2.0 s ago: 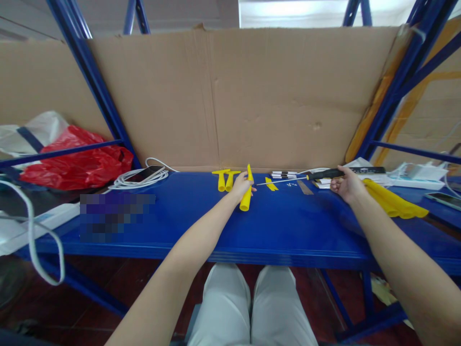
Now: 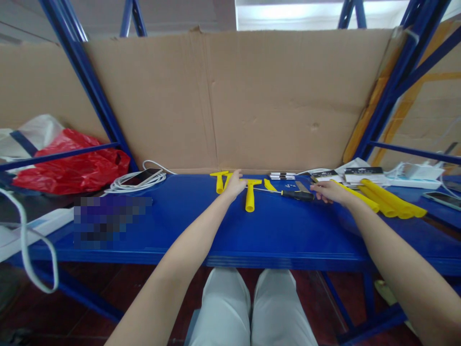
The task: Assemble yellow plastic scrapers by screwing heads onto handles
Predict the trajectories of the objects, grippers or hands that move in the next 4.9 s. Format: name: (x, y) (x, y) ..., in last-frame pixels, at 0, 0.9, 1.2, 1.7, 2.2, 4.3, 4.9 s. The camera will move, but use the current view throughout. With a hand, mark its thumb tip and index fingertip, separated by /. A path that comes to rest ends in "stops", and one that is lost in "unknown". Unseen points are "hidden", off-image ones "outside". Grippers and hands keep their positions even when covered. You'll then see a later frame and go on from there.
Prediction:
yellow plastic scraper: (251, 194) (251, 194) (251, 194) (251, 194) (251, 196) (265, 182) (281, 194)
black and white packaging card: (282, 174) (281, 175) (282, 174) (285, 156) (278, 168) (260, 173) (267, 165)
left hand: (245, 182)/(242, 169) (242, 187)/(247, 175) (241, 187)/(247, 176) (244, 188)/(251, 187) (249, 189)/(246, 194) (253, 167)/(258, 168) (258, 166)/(265, 165)
right hand: (304, 189)/(314, 193) (280, 175)/(288, 176) (283, 174)/(292, 175) (288, 157)/(292, 160) (284, 168)/(287, 170) (268, 176)/(269, 178) (274, 168)/(275, 170)

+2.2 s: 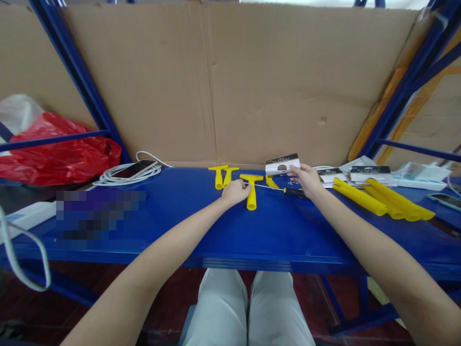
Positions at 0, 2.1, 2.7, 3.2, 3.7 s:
yellow plastic scraper: (252, 192) (268, 178) (285, 192) (288, 192) (281, 196)
black and white packaging card: (282, 164) (264, 168) (271, 161) (269, 166) (264, 169)
left hand: (250, 185)/(247, 190) (256, 162)/(260, 163) (261, 162)/(269, 160) (266, 169)/(268, 169) (258, 168)/(260, 168)
right hand: (288, 165)/(291, 166) (273, 172)/(273, 174) (278, 164)/(279, 166) (278, 167)/(278, 169) (266, 182)/(268, 163)

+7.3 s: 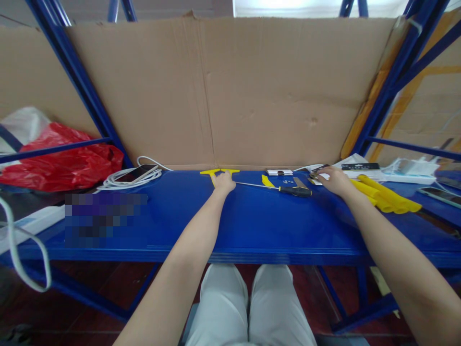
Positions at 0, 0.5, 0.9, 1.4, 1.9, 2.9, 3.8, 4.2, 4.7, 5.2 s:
yellow T-shaped scraper handle: (227, 177) (229, 172) (237, 166) (251, 156) (252, 172) (254, 183) stops
metal scraper blade: (299, 183) (299, 183) (299, 183) (299, 183) (299, 183) (299, 183) (300, 181) (300, 181) (282, 173) (273, 177)
right hand: (317, 175)/(314, 174) (314, 176)/(310, 176) (313, 177)/(309, 176) (311, 178)/(307, 178) (311, 178)/(306, 180) (301, 184)/(308, 189) (303, 185)/(308, 188) (306, 183)/(307, 185) (288, 175)/(289, 178) (277, 178)/(281, 180)

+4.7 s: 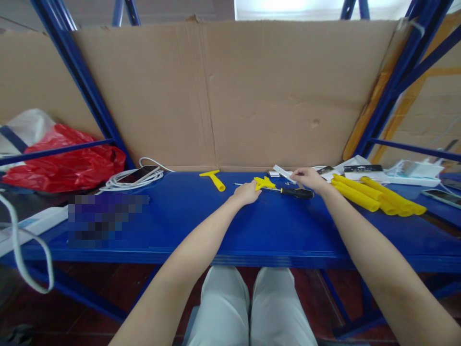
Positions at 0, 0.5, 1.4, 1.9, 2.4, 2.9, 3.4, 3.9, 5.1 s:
metal scraper blade: (285, 174) (275, 178) (272, 177) (270, 174) (269, 173) (270, 172) (270, 172) (271, 175) (279, 181)
left hand: (260, 190)/(257, 185) (261, 190)/(257, 182) (259, 185)/(256, 178) (260, 185)/(258, 178) (260, 185)/(258, 176) (260, 185)/(259, 176) (260, 185)/(259, 174) (258, 186)/(268, 174) (268, 190)/(280, 181)
right hand: (290, 176)/(291, 179) (280, 179)/(283, 182) (277, 182)/(280, 185) (273, 179)/(278, 183) (271, 178)/(277, 182) (271, 177)/(277, 181) (273, 177)/(276, 181) (269, 177)/(276, 181) (275, 176)/(276, 178)

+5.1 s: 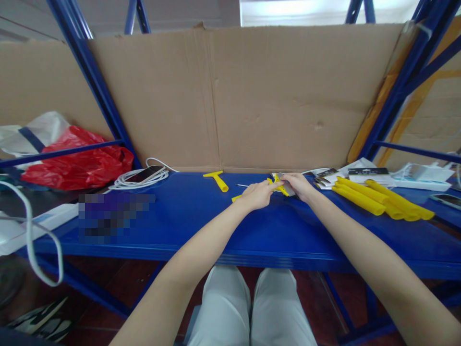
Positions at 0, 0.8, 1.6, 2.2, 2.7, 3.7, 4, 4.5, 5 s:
yellow T-shaped scraper handle: (261, 191) (250, 188) (251, 189) (251, 189) (251, 190) stops
metal scraper blade: (282, 183) (262, 179) (264, 180) (265, 181) (266, 182) (269, 184) (270, 184) (271, 184) hidden
small yellow clamp plate: (273, 186) (273, 186) (273, 186) (272, 183) (277, 186) (291, 174) (286, 176) (276, 174) (269, 180)
left hand: (271, 191)/(283, 182) (254, 188)/(261, 178) (256, 190)/(263, 179) (255, 190)/(262, 180) (256, 192)/(263, 182) (257, 192)/(264, 182) (257, 192)/(264, 179) (259, 193)/(263, 176) (261, 191)/(263, 173)
right hand: (278, 178)/(279, 180) (282, 184)/(281, 186) (289, 189)/(285, 192) (271, 187)/(274, 186) (278, 188)/(276, 190) (291, 163)/(286, 165) (283, 175)/(279, 171) (274, 171)/(274, 173) (268, 177)/(269, 179)

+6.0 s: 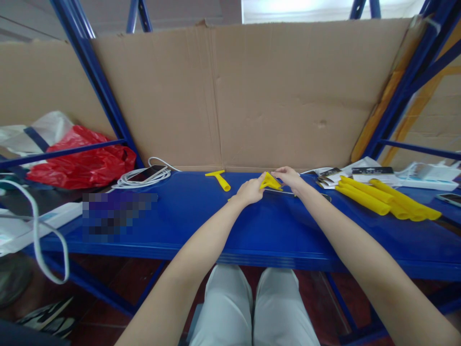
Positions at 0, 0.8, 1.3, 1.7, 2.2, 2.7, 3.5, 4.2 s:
small yellow clamp plate: (272, 180) (278, 188) (279, 188) (280, 189) (281, 189) (282, 189) (280, 187) (280, 185)
left hand: (262, 189)/(266, 173) (266, 194)/(274, 186) (267, 195)/(274, 187) (267, 197)/(277, 190) (268, 196)/(278, 189) (269, 194)/(278, 187) stops
right hand: (271, 173)/(274, 172) (295, 185)/(290, 185) (294, 184)/(289, 185) (292, 186)/(289, 187) (293, 188)/(291, 189) (278, 181)/(277, 182) (277, 179)/(276, 181) (276, 178)/(276, 172)

